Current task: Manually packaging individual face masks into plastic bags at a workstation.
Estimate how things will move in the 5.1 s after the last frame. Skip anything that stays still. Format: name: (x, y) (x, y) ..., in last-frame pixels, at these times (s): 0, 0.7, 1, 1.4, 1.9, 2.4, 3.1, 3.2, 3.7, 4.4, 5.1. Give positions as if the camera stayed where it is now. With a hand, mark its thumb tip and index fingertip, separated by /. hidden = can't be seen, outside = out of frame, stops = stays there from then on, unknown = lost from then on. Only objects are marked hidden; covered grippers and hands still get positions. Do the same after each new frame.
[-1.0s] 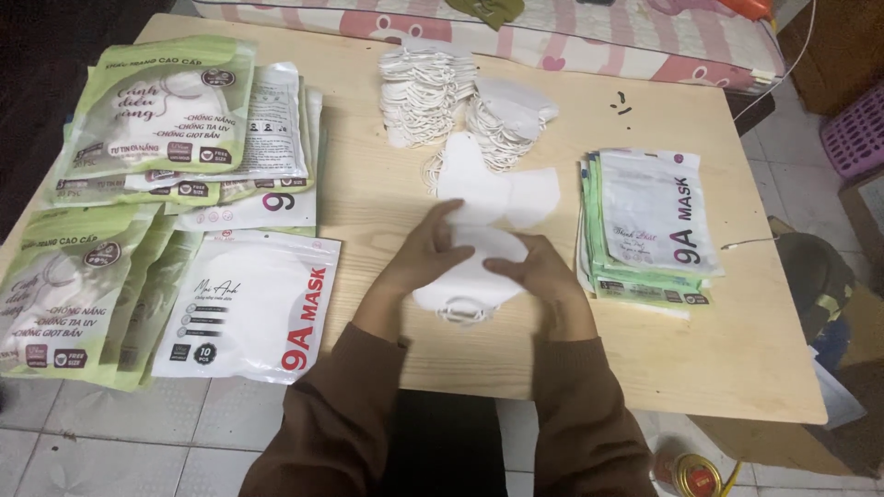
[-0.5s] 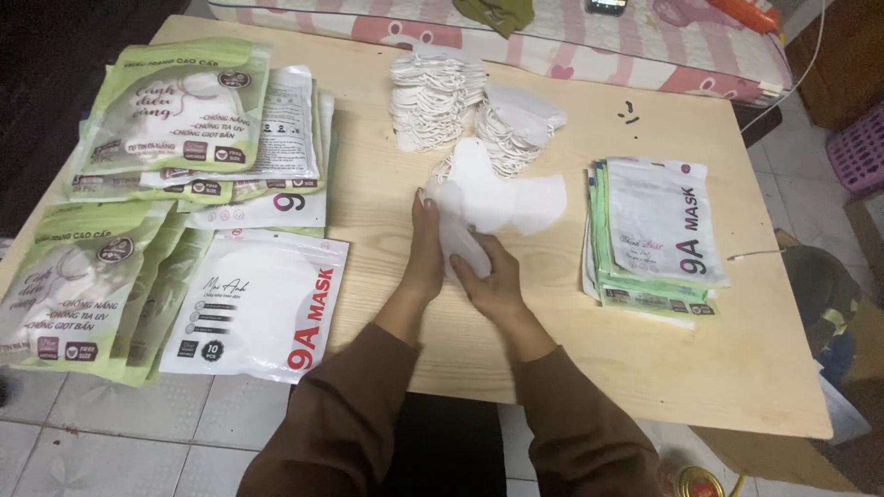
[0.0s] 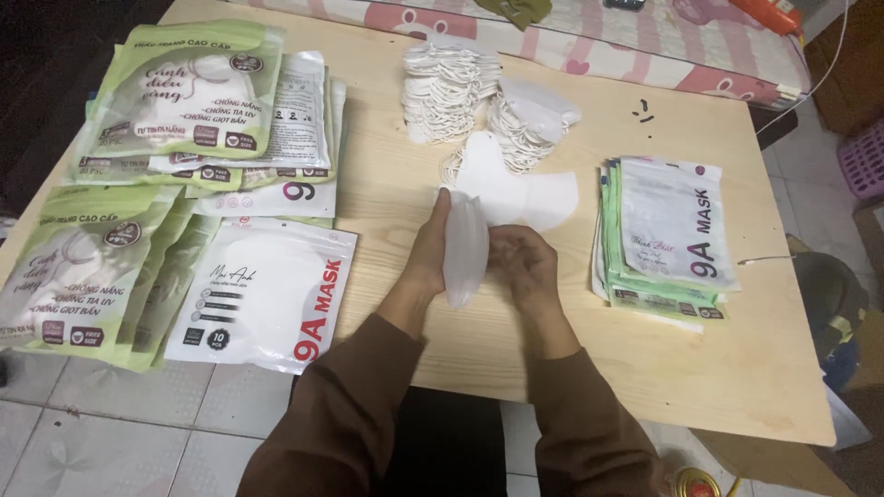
left hand: (449, 191)/(475, 204) (451, 193)/(469, 208) (450, 194)/(470, 208) (452, 191)/(474, 207) (450, 192)/(467, 209) (449, 189)/(471, 204) (452, 191)/(469, 206) (448, 192)/(466, 209) (449, 191)/(466, 203) (447, 193)/(465, 206) (447, 189)/(455, 203)
right hand: (505, 247)/(493, 230) (500, 247)/(488, 241) (486, 255)/(484, 244) (496, 253)/(499, 225) (489, 252)/(485, 236) (499, 243)/(488, 240) (482, 254)/(488, 227) (483, 258)/(489, 229) (479, 271)/(489, 221) (488, 254)/(482, 229) (491, 250)/(481, 229)

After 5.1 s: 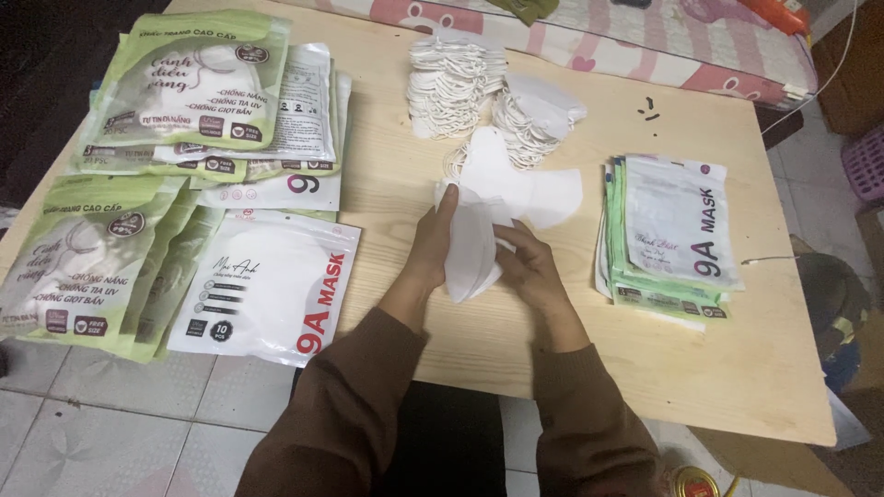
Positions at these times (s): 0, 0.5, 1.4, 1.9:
right hand: (495, 247)/(485, 226) (495, 246)/(495, 213) (498, 246)/(505, 203) (492, 253)/(490, 221)

